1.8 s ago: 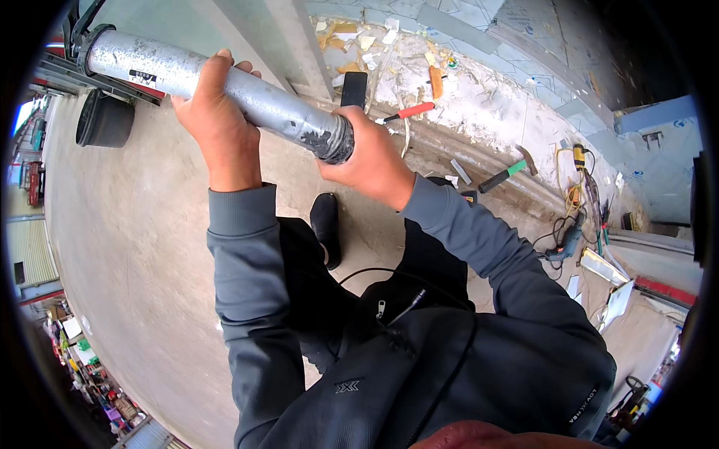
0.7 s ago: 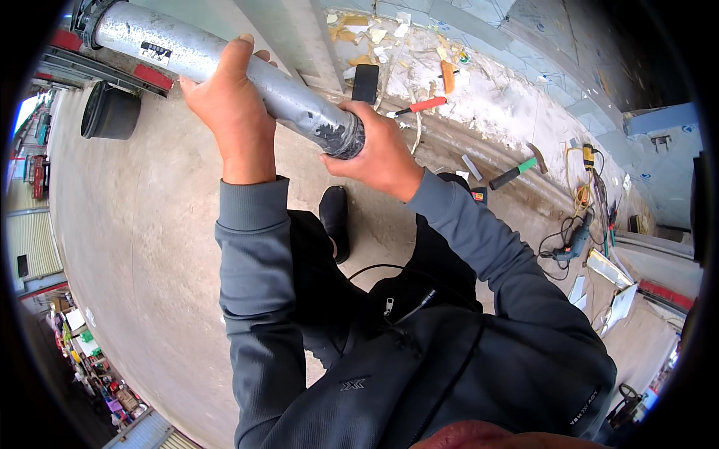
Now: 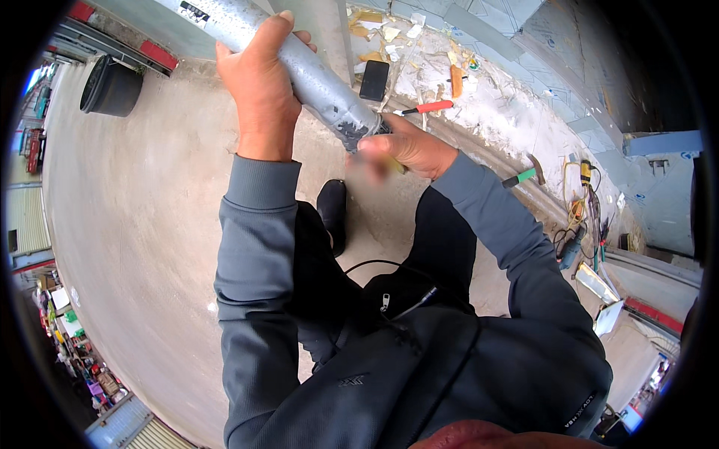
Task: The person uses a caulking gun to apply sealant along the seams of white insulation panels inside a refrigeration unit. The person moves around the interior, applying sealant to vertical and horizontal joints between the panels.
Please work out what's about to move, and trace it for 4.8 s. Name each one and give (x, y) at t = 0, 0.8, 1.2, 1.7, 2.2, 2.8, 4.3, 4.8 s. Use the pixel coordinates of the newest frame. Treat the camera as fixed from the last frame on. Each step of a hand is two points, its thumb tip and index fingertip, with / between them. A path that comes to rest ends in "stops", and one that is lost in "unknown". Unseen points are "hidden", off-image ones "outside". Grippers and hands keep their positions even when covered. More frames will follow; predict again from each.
silver caulking gun: (242, 28) (249, 31) (258, 33) (244, 34) (242, 28) (254, 30) (262, 26) (257, 28)
left hand: (287, 18)/(274, 17) (282, 13)/(263, 21) (288, 15)/(271, 22) (279, 15)/(262, 23) (280, 12)/(267, 16) (291, 15)/(276, 19) (297, 13)/(289, 17) (292, 10)/(290, 14)
right hand: (361, 147)/(348, 136) (358, 133)/(384, 93) (363, 146)/(373, 110) (360, 131)/(379, 95) (359, 135)/(376, 100) (362, 153)/(361, 134) (364, 151)/(375, 120) (362, 153)/(371, 114)

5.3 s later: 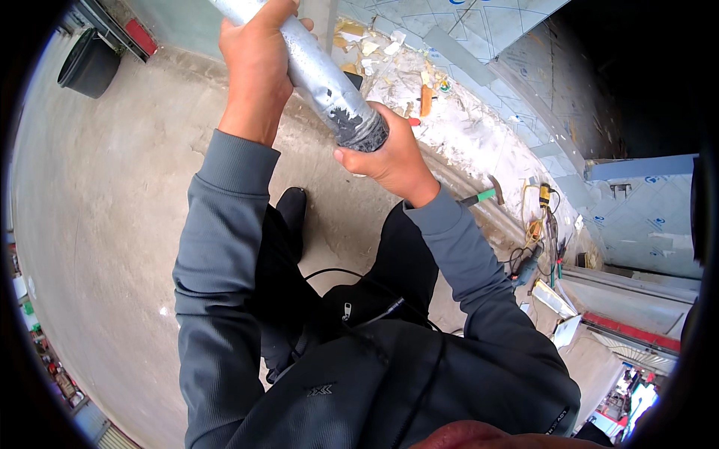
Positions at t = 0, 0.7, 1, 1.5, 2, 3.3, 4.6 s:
silver caulking gun: (256, 13) (270, 12) (275, 13) (296, 22) (251, 3) (202, 20) (222, 33)
left hand: outside/(286, 2) outside/(293, 0) outside/(293, 1) outside outside (236, 6)/(236, 8) (249, 10)/(245, 19)
right hand: (337, 153)/(347, 120) (338, 159)/(339, 130) (337, 139)/(368, 105) (338, 151)/(349, 129) (334, 151)/(351, 127) (309, 137)/(321, 103) (459, 98)/(439, 98)

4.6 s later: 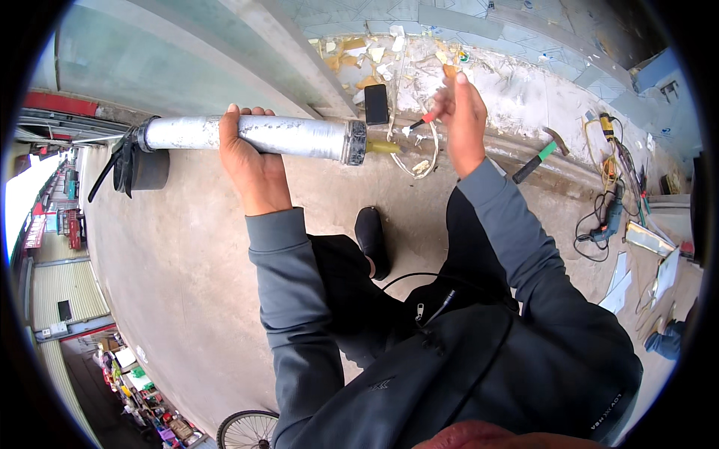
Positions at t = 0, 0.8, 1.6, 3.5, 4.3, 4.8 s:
silver caulking gun: (225, 132) (301, 129) (376, 132) (420, 213) (437, 211) (418, 216)
left hand: (232, 108)/(237, 111) (295, 105)/(292, 89) (383, 117)/(385, 113) (451, 205)/(453, 190) (453, 207)/(453, 190) (455, 208)/(456, 195)
right hand: (455, 78)/(441, 85) (444, 94)/(408, 112) (473, 118)/(460, 119) (479, 157)/(470, 163) (479, 165)/(477, 169) (480, 162)/(472, 164)

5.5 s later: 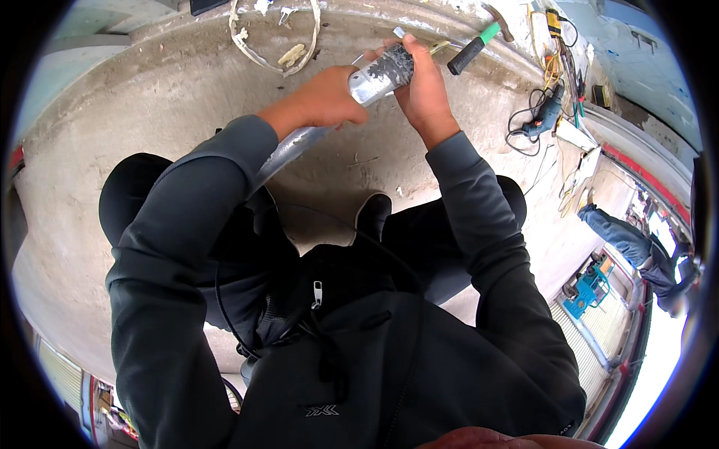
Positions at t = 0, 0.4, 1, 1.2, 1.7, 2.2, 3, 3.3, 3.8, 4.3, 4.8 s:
left hand: (362, 116)/(359, 97) (364, 117)/(364, 101) (361, 113)/(359, 97) (361, 112)/(360, 95) (361, 114)/(361, 97) (362, 116)/(360, 95) (362, 121)/(362, 104) (357, 114)/(352, 92) (352, 108)/(346, 85) (350, 113)/(343, 88) (349, 112)/(344, 95)
right hand: (409, 39)/(388, 43) (413, 41)/(390, 42) (406, 42)/(389, 44) (406, 41)/(395, 47) (403, 44)/(395, 49) (401, 48)/(393, 52) (400, 52)/(383, 45) (400, 50)/(381, 49) (387, 46)/(376, 55) (378, 44)/(369, 49) (372, 49)/(362, 49)

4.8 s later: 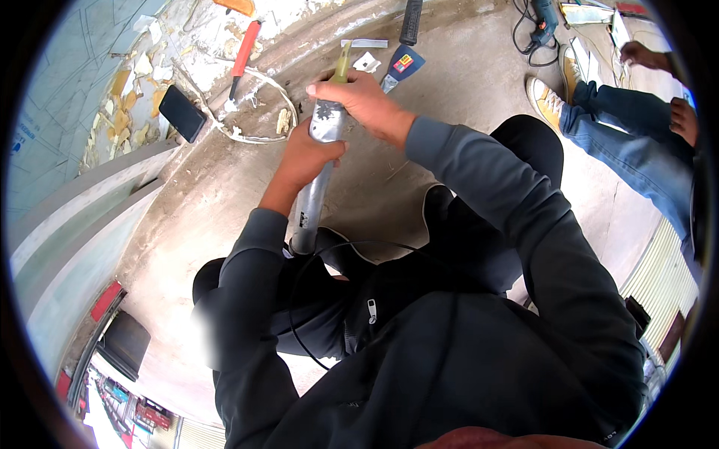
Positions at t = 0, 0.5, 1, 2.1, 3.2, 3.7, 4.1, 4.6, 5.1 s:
silver caulking gun: (315, 185) (307, 177) (316, 174) (104, 36) (234, 58) (238, 56) (226, 46) (240, 41) (254, 29)
left hand: (343, 143)/(334, 131) (341, 131)/(330, 123) (340, 116)/(330, 111) unknown
right hand: (313, 90)/(314, 90) (310, 70)/(307, 72) (302, 50)/(304, 65) (342, 190)/(352, 153) (370, 128)/(348, 110) (380, 129)/(351, 108) (402, 102)/(403, 112) (420, 118)/(414, 122) (418, 94)/(417, 112)

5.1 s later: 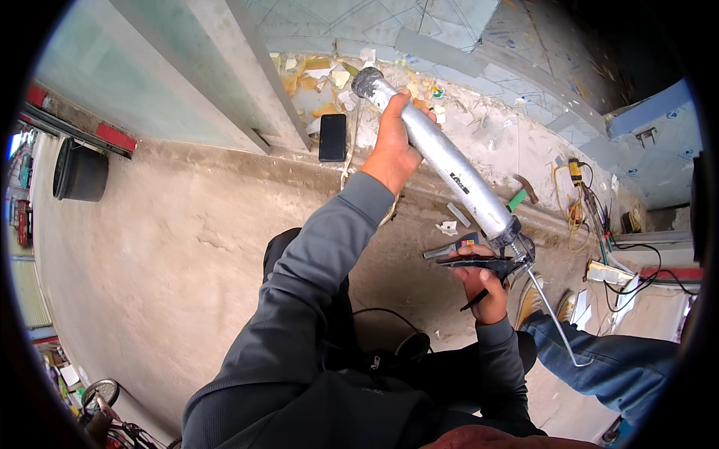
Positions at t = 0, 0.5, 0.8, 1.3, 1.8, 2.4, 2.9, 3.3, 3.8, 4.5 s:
silver caulking gun: (454, 168) (480, 184) (479, 188) (474, 188) (472, 188) (474, 191) (479, 191) (489, 180) (594, 266) hidden
left hand: (406, 90)/(416, 103) (453, 111)/(455, 125) (453, 119)/(456, 131) (450, 119)/(456, 131) (452, 119)/(456, 132) (453, 122)/(457, 134) (462, 124)/(463, 135) (472, 133)/(479, 141) (602, 223)/(577, 239) unknown
right hand: (486, 261)/(476, 270) (504, 297)/(488, 297) (502, 293)/(489, 298) (497, 288)/(483, 287) (494, 292)/(482, 291) (496, 288)/(485, 303) (495, 293)/(485, 287) (517, 299)/(510, 278) (592, 416)/(582, 397) unknown

